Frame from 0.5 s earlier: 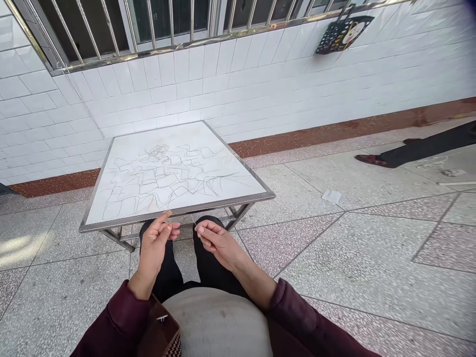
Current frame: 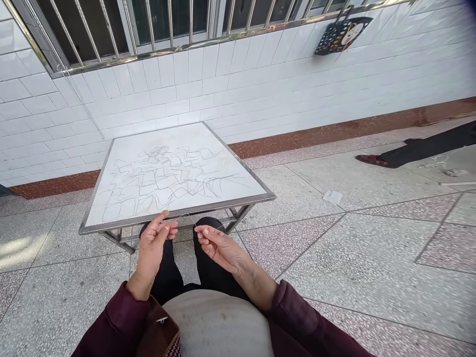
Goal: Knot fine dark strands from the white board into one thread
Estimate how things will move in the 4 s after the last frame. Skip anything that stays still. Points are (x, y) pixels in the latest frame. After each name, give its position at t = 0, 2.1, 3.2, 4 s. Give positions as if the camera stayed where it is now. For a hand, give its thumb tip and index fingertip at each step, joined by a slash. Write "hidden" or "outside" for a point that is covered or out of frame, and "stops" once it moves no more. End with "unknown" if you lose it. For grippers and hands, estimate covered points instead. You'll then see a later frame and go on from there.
fine dark strand: (187, 225) (225, 169) hidden hidden
left hand: (169, 223)/(167, 212) (180, 234)/(185, 236) (184, 234)/(188, 237) (186, 235)/(188, 238)
right hand: (203, 229)/(197, 228) (230, 153)/(229, 155) (224, 182)/(221, 182) (213, 177)/(213, 179)

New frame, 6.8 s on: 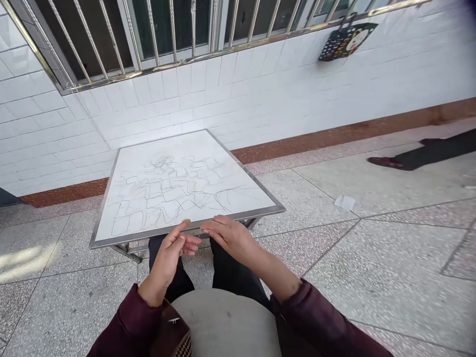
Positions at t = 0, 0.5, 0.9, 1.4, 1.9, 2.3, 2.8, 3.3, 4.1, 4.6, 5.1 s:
left hand: (187, 231)/(190, 221) (199, 243)/(194, 224) (202, 241)/(195, 223) (194, 236)/(190, 219) (194, 236)/(191, 220) (193, 237)/(191, 220) (196, 241)/(194, 224) (197, 240)/(195, 224) (193, 238)/(191, 224) (192, 239)/(191, 226) (193, 242)/(191, 226)
right hand: (207, 228)/(201, 229) (204, 229)/(204, 232) (200, 230)/(201, 237) (202, 234)/(197, 237) (201, 238)/(194, 239) (202, 239)/(198, 245) (207, 240)/(202, 245) (210, 237)/(204, 241) (210, 236)/(203, 239) (208, 238)/(200, 240) (214, 238)/(206, 243)

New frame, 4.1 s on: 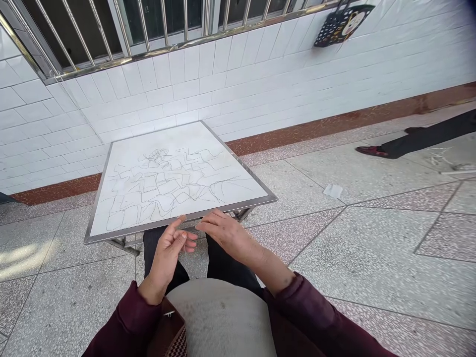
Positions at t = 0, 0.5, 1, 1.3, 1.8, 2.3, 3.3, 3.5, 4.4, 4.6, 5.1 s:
fine dark strand: (193, 230) (190, 232) (193, 233) (192, 233) (193, 228) (183, 237) (185, 236) (182, 237) (181, 240) (181, 242) (180, 246)
left hand: (186, 231)/(185, 217) (186, 232)/(185, 219) (186, 235)/(185, 219) (184, 234)/(181, 218) (177, 228)/(177, 217) (176, 226)/(179, 221) (181, 227)/(180, 220) (177, 227)/(179, 219) (176, 229)/(178, 221) (175, 229)/(178, 221) (176, 233)/(178, 223)
right hand: (203, 228)/(197, 231) (201, 230)/(194, 233) (207, 230)/(199, 235) (207, 229)/(200, 233) (208, 225)/(202, 227) (190, 243)/(186, 243) (191, 239)/(190, 245) (190, 240)/(186, 241) (187, 242)/(185, 241) (187, 245)/(185, 245) (186, 254)/(186, 257)

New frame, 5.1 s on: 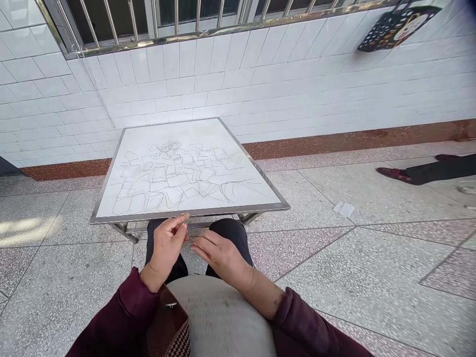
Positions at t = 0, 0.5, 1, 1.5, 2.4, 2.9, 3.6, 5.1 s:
fine dark strand: (189, 238) (196, 238) (200, 226) (201, 231) (200, 226) (197, 220) (197, 215) (239, 257)
left hand: (186, 224)/(188, 215) (194, 229)/(200, 220) (188, 215)/(187, 209) (200, 225)/(197, 210) (192, 218)/(188, 206) (186, 216)/(190, 210) (186, 215)/(191, 210) (205, 232)/(210, 231)
right hand: (194, 246)/(194, 249) (198, 248)/(199, 249) (210, 233)/(211, 215) (203, 227)/(200, 225) (207, 226)/(206, 229) (213, 220)/(204, 222) (217, 224)/(203, 217) (214, 224)/(211, 221)

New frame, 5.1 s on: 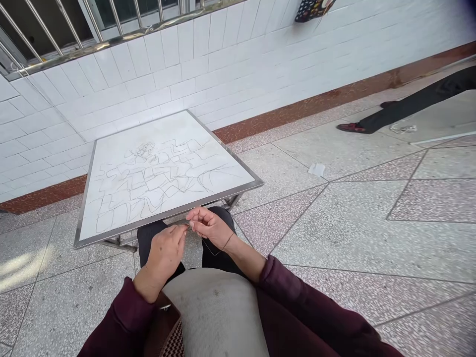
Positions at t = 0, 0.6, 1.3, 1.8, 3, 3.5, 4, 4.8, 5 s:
fine dark strand: (217, 248) (218, 251) (214, 254) (214, 255) (208, 248) (195, 234) (180, 233) (178, 241) (178, 239)
left hand: (183, 232)/(189, 229) (183, 232)/(188, 229) (181, 230)/(187, 212) (182, 231)/(187, 209) (195, 235)/(183, 218) (191, 233)/(177, 216) (174, 230)/(167, 215) (173, 238)/(171, 225) (171, 239)/(169, 226)
right hand: (188, 222)/(188, 219) (189, 221)/(187, 220) (191, 219)/(191, 218) (188, 222)/(188, 221) (196, 213)/(196, 210) (192, 216)/(188, 214) (183, 231)/(181, 233) (188, 233)/(184, 235) (187, 236)/(185, 235)

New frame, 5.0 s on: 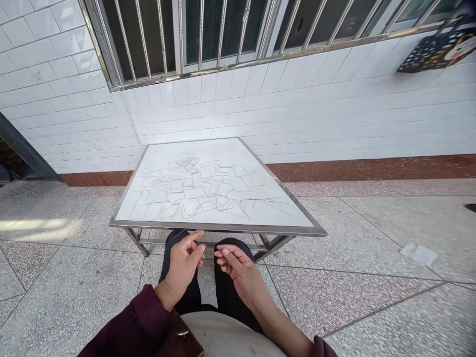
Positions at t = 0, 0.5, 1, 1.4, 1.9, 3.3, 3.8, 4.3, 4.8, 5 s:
fine dark strand: (210, 249) (208, 253) (206, 250) (200, 222) (206, 216) (266, 202) (260, 209) hidden hidden hidden
left hand: (206, 244)/(204, 232) (200, 244)/(198, 232) (198, 240)/(196, 230) (193, 213)/(190, 212) (198, 249)/(203, 247) (200, 255)/(205, 254) (203, 254)/(207, 254) (201, 255)/(206, 256) (198, 256)/(203, 257) (198, 259)/(204, 260)
right hand: (223, 249)/(219, 247) (219, 250)/(222, 247) (214, 248)/(215, 247) (209, 217)/(209, 219) (209, 214)/(210, 215) (272, 204)/(270, 203) (279, 211)/(276, 212) (272, 212)/(265, 206) (256, 207)/(248, 202) (250, 203)/(246, 203)

